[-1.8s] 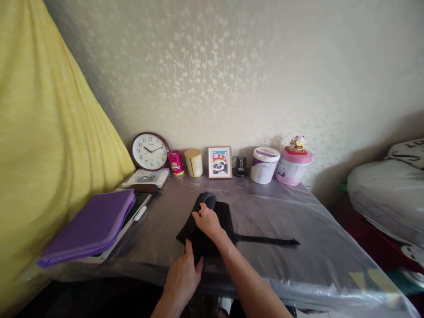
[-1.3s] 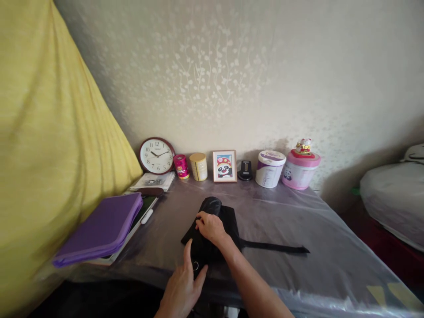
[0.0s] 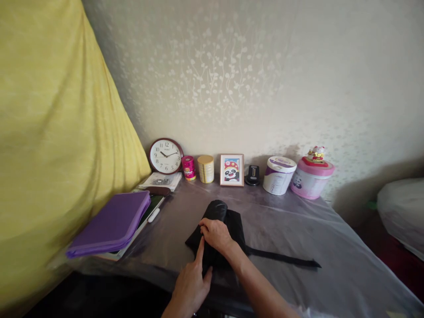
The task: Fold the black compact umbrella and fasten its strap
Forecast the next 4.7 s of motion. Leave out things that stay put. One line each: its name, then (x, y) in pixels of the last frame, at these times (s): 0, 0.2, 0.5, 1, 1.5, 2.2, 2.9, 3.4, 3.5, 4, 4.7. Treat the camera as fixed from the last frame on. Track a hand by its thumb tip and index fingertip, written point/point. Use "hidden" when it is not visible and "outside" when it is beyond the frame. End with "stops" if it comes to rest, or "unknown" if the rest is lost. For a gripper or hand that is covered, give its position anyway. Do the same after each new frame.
left hand: (208, 265)/(200, 240) (208, 265)/(199, 241) (207, 265)/(199, 241) (207, 267)/(197, 242) (207, 264)/(198, 242) (207, 256)/(197, 242) (205, 258)/(195, 241) (205, 261)/(196, 242) (205, 262)/(196, 243) (205, 263)/(196, 242) (208, 273)/(203, 245)
right hand: (204, 226)/(199, 225) (203, 228)/(197, 229) (212, 229)/(205, 226) (214, 205)/(210, 202) (229, 205)/(223, 200) (238, 222)/(237, 217) (227, 230)/(221, 225) (231, 224)/(225, 216) (232, 222)/(227, 214) (235, 217)/(230, 211) (212, 215)/(225, 208)

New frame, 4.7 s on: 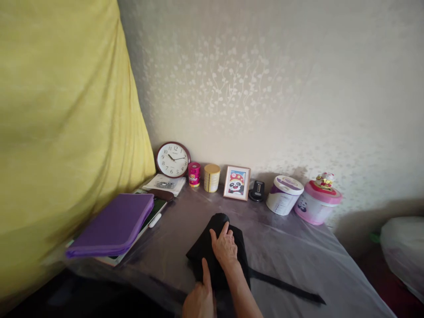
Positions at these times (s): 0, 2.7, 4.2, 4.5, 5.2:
black compact umbrella: (215, 250) (217, 266) (224, 253) (225, 254) (226, 260)
right hand: (215, 230)/(228, 223) (215, 241)/(228, 232) (227, 239)/(236, 229) (235, 240)/(228, 231) (232, 241)/(230, 234)

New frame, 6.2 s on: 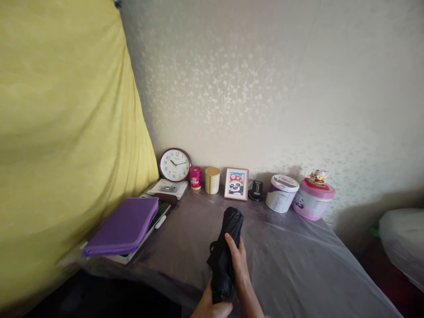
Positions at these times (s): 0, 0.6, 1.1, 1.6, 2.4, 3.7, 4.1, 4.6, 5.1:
left hand: (229, 305)/(226, 281) (228, 300)/(227, 282) (218, 309)/(205, 272) unknown
right hand: (228, 234)/(228, 232) (228, 235)/(225, 234) (226, 237)/(230, 235) (228, 237)/(229, 234) (225, 240)/(227, 236) (223, 241)/(219, 240) (228, 244)/(226, 242) (226, 256)/(220, 257) (222, 245)/(217, 246)

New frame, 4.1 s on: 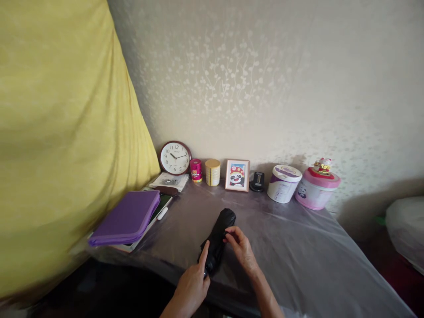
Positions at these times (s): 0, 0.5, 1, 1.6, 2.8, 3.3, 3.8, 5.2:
black compact umbrella: (217, 240) (219, 241) (219, 241) (218, 243) (217, 241) (207, 237) (201, 232) (228, 233)
left hand: (205, 277)/(206, 244) (203, 277)/(207, 245) (202, 276)/(208, 245) (202, 283)/(205, 251) (202, 276)/(204, 246) (197, 262)/(189, 242) (179, 264)/(191, 237) (201, 273)/(193, 287)
right hand: (227, 233)/(226, 232) (224, 245)/(219, 246) (221, 235)/(216, 236) (242, 231)/(239, 237) (235, 236)/(234, 239) (258, 251)/(255, 250) (258, 252)/(254, 251) unknown

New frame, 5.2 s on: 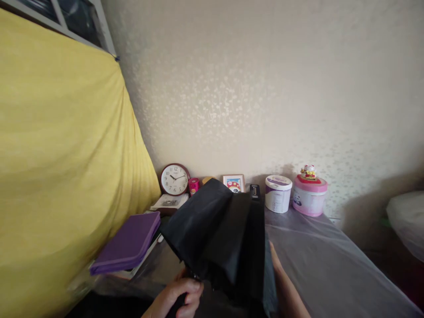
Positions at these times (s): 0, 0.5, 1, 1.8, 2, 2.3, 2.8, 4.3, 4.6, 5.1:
black compact umbrella: (222, 243) (226, 250) (216, 247) (225, 258) (227, 259) (226, 260) (227, 262) stops
left hand: (197, 285)/(190, 301) (206, 285)/(201, 303) (211, 283)/(211, 283) (214, 293)/(205, 272) (213, 297)/(206, 273) (212, 302)/(208, 270) (211, 306)/(210, 268) (212, 311)/(212, 268) (216, 309)/(212, 272) (216, 310)/(212, 275)

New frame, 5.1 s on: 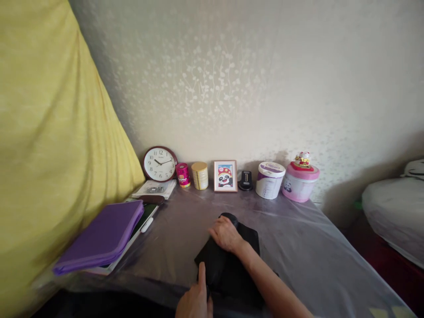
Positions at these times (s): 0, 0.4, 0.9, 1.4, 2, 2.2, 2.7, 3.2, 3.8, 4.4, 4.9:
right hand: (209, 231)/(213, 235) (256, 229)/(254, 226) (251, 254)/(250, 248) (222, 232)/(225, 222) (210, 235)/(215, 224) (209, 231)/(208, 230) (206, 252)/(199, 253) (216, 226)/(211, 228) (208, 233)/(209, 238) (254, 242)/(253, 239) (245, 242)/(243, 239)

